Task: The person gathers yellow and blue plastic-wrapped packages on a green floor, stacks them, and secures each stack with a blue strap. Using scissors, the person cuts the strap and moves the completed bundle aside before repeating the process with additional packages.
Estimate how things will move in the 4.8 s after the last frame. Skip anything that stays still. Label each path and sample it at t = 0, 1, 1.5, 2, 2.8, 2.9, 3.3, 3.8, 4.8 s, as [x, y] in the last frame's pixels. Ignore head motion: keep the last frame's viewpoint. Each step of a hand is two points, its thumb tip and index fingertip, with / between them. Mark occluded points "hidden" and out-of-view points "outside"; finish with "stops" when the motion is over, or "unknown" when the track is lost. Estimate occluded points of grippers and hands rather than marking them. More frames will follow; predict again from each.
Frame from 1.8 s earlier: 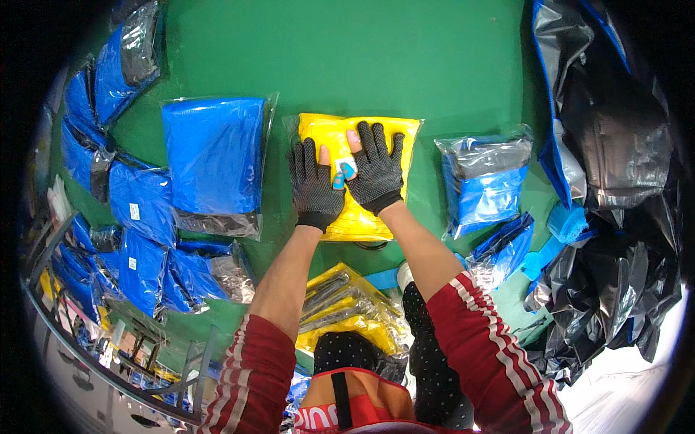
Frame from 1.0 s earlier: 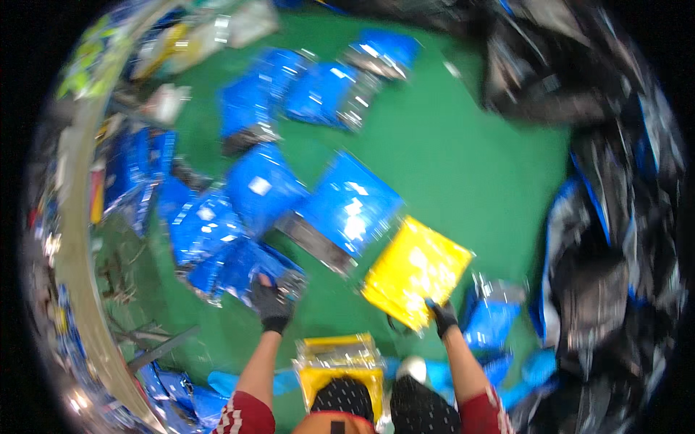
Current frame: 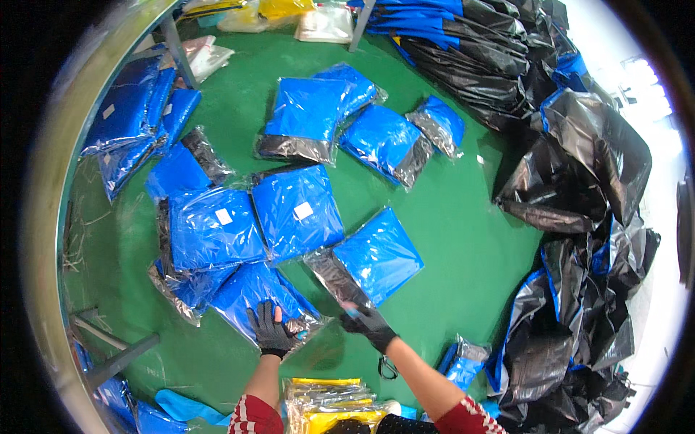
blue fabric strap: [195, 408] [376, 405] [380, 392] [394, 419] [361, 422] [357, 423] outside outside outside
small blue plastic-wrapped package: [444, 417] [444, 417] [444, 417] [444, 417] [444, 417] [444, 417] [469, 417] [460, 416] [460, 416]
left hand: [300, 329]/[276, 305] [248, 397]/[246, 388] [247, 380]/[257, 375] [230, 427]/[242, 420] outside outside outside outside outside
right hand: [351, 316]/[347, 312] [383, 402]/[373, 401] [389, 386]/[384, 385] [394, 414]/[388, 415] outside outside/[397, 427] outside outside outside

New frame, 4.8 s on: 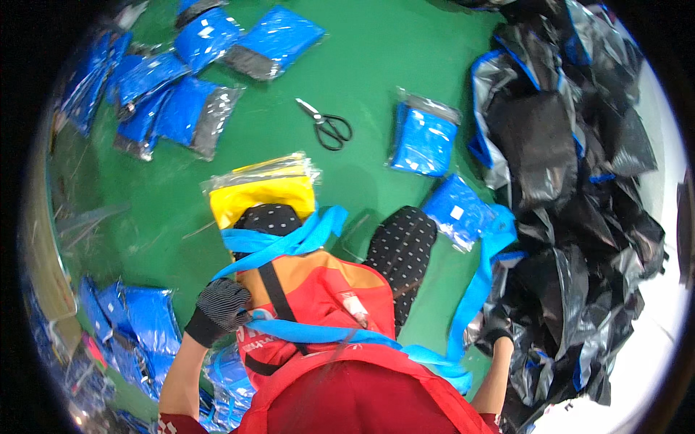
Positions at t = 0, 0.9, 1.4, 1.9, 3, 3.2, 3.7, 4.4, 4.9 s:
stack of yellow plastic-wrapped packages: [264, 199] [264, 199] [264, 199] [290, 217] [305, 220] [321, 220] [312, 211] [275, 225] [287, 247]
blue fabric strap: [315, 331] [308, 267] [263, 233] [313, 217] [315, 216] [351, 223] [342, 206] [270, 224] [286, 245]
left hand: [252, 314]/[241, 303] [240, 260]/[245, 260] [266, 300]/[265, 297] [288, 282]/[280, 277] [303, 281]/[296, 281] [311, 279]/[303, 278] [297, 263]/[287, 260] [252, 285]/[248, 280] [278, 309]/[277, 307]
right hand: [506, 304]/[512, 299] [347, 304]/[344, 270] [263, 156]/[262, 149] [327, 162]/[322, 152] [314, 156]/[324, 148] [322, 152]/[331, 144] [301, 141]/[306, 136] [291, 176]/[291, 169] [328, 219]/[317, 207]

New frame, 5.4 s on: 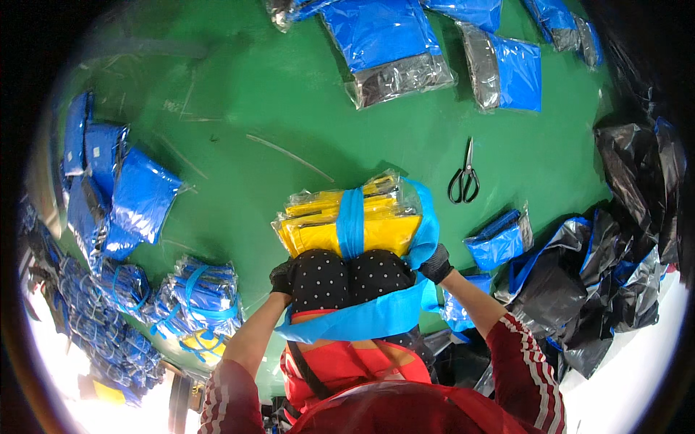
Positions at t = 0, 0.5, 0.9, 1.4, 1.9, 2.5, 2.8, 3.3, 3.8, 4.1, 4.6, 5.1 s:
blue fabric strap: [353, 315] [354, 273] [382, 268] [396, 256] [355, 271] [356, 241] [370, 252] [357, 216] [344, 238] [292, 245] [278, 263] [290, 277]
left hand: [303, 268]/[300, 261] [290, 292]/[284, 282] [352, 318]/[353, 297] [368, 357]/[370, 349] [328, 224]/[335, 223] [336, 211]/[328, 204] [333, 281]/[328, 268] [307, 313]/[300, 304] [283, 236]/[285, 241] [291, 215]/[295, 205] [276, 237]/[282, 238] [292, 258]/[291, 258]
right hand: [406, 258]/[408, 243] [414, 239]/[416, 238] [422, 225]/[416, 232] [382, 276]/[384, 268] [365, 204]/[345, 210] [354, 208]/[349, 185] [363, 199]/[357, 188] [356, 238]/[358, 229] [339, 297]/[337, 283] [302, 269]/[311, 261] [285, 242]/[296, 240] [292, 243]/[299, 236]

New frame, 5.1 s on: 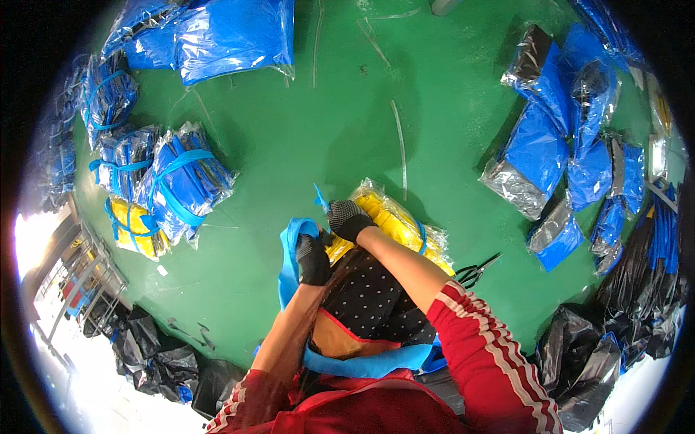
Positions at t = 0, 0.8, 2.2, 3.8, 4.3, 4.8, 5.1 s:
blue fabric strap: [295, 241] [368, 271] [366, 269] [352, 281] [377, 286] [421, 237] [394, 210]
left hand: [317, 228]/[314, 226] [320, 216]/[324, 221] [291, 212]/[295, 199] [396, 304]/[398, 319] [440, 255]/[448, 238] [419, 199]/[417, 182] [327, 251]/[323, 239]
right hand: [325, 213]/[329, 211] [335, 247]/[331, 243] [342, 233]/[346, 236] [339, 246]/[343, 243] [341, 235]/[346, 236] [345, 227]/[340, 234] [340, 237]/[336, 235]

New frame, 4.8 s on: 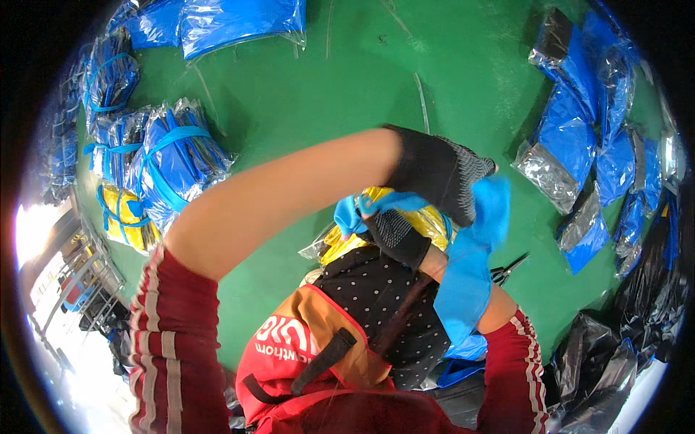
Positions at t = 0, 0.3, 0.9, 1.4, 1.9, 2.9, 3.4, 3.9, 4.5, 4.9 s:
blue fabric strap: [456, 222] [420, 192] [401, 220] [413, 253] [423, 253] [411, 204] [362, 231] [332, 273] [356, 285] [363, 275]
left hand: [456, 173]/[450, 155] [337, 242]/[332, 228] [358, 216]/[358, 224] [342, 224]/[341, 218] [353, 242]/[346, 240] [347, 213]/[345, 203] [328, 183]/[328, 180] [283, 339]/[286, 324] [335, 235]/[341, 220] [356, 232]/[360, 221]
right hand: [360, 212]/[353, 222] [353, 225]/[348, 222] [358, 231]/[362, 226] [413, 266]/[411, 264] [393, 250]/[395, 254] [345, 235]/[349, 218] [362, 220]/[364, 217] [358, 225]/[361, 217] [366, 250]/[363, 243] [375, 220]/[372, 206]

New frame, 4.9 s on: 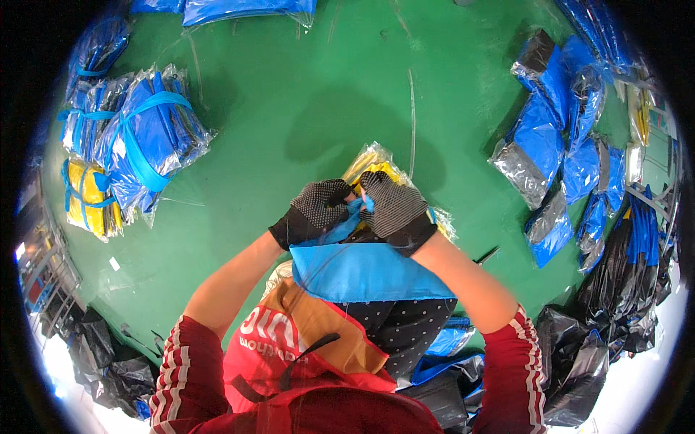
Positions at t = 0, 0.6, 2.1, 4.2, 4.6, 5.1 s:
stack of yellow plastic-wrapped packages: [375, 201] [375, 201] [375, 201] [390, 237] [394, 259] [388, 240]
blue fabric strap: [353, 258] [356, 246] [363, 256] [391, 266] [398, 243] [347, 200]
black-handled scissors: [485, 256] [485, 256] [485, 256] [485, 256] [469, 259] [466, 263]
left hand: [346, 213]/[349, 203] [349, 214]/[353, 205] [322, 210]/[319, 195] [358, 237]/[360, 220] [318, 269]/[321, 254] [324, 205]/[316, 182]
right hand: [368, 200]/[365, 186] [369, 212]/[370, 203] [383, 226]/[373, 218] [416, 250]/[422, 244] [459, 269]/[468, 272] [455, 267]/[456, 268]

